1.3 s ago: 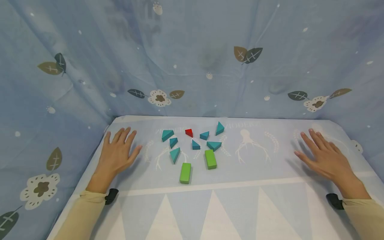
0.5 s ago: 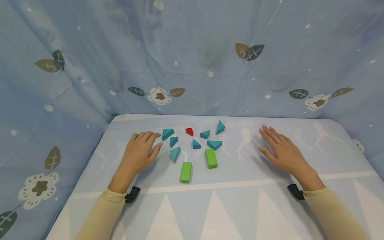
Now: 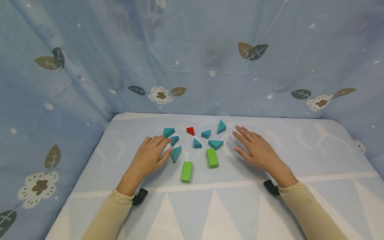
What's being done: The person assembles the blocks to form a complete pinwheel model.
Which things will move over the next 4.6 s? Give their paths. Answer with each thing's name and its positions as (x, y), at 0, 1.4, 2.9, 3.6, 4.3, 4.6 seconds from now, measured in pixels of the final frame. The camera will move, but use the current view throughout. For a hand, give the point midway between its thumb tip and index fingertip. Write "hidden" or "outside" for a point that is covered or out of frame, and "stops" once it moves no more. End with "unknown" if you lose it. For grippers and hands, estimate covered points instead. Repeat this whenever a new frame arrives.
green rectangular block: (187, 172) (188, 172) (195, 176) (199, 176) stops
green rectangular block: (212, 158) (212, 158) (206, 158) (203, 158) stops
left hand: (171, 146) (184, 174) (192, 182) (196, 182) stops
right hand: (233, 141) (213, 162) (209, 163) (206, 165) stops

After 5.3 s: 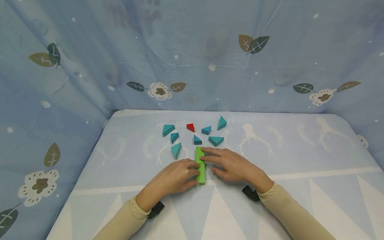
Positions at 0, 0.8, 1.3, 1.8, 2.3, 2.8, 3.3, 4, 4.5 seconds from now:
right hand: (204, 165) (204, 165) (213, 150) (216, 149) (216, 148) (200, 142) stops

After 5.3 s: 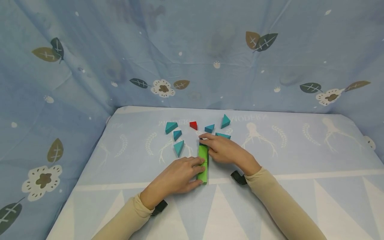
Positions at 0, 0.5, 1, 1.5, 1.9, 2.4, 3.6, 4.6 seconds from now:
right hand: (203, 144) (202, 145) (202, 146) (202, 147) (203, 147) (203, 147) (221, 141) (218, 145)

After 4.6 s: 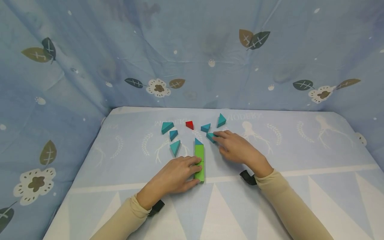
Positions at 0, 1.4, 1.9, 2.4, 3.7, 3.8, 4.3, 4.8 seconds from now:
large teal triangular block: (212, 137) (204, 138) stops
right hand: (214, 143) (208, 144) (207, 144) (206, 145) (205, 145) (204, 145) (202, 147) (201, 147)

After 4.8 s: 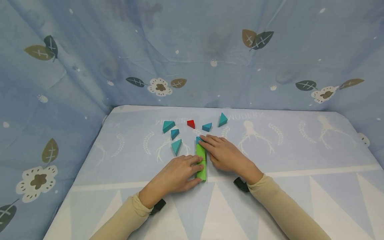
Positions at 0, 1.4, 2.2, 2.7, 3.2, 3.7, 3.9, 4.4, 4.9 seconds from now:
small blue triangular block: (208, 127) (208, 127) (207, 127) (206, 127) (206, 128) (204, 129) (204, 129) (202, 132) (202, 133)
right hand: (202, 148) (202, 148) (205, 135) (208, 132) (207, 132) (206, 133) (206, 133) (204, 135) (203, 135)

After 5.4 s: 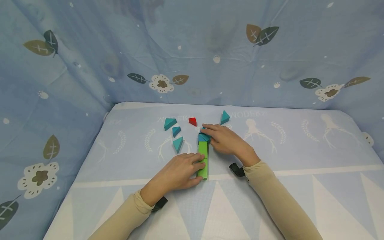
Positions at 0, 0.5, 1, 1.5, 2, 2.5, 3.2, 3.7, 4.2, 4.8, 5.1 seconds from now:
right hand: (205, 134) (204, 135) (205, 135) (204, 136) (204, 135) (204, 135) (215, 125) (220, 123) stops

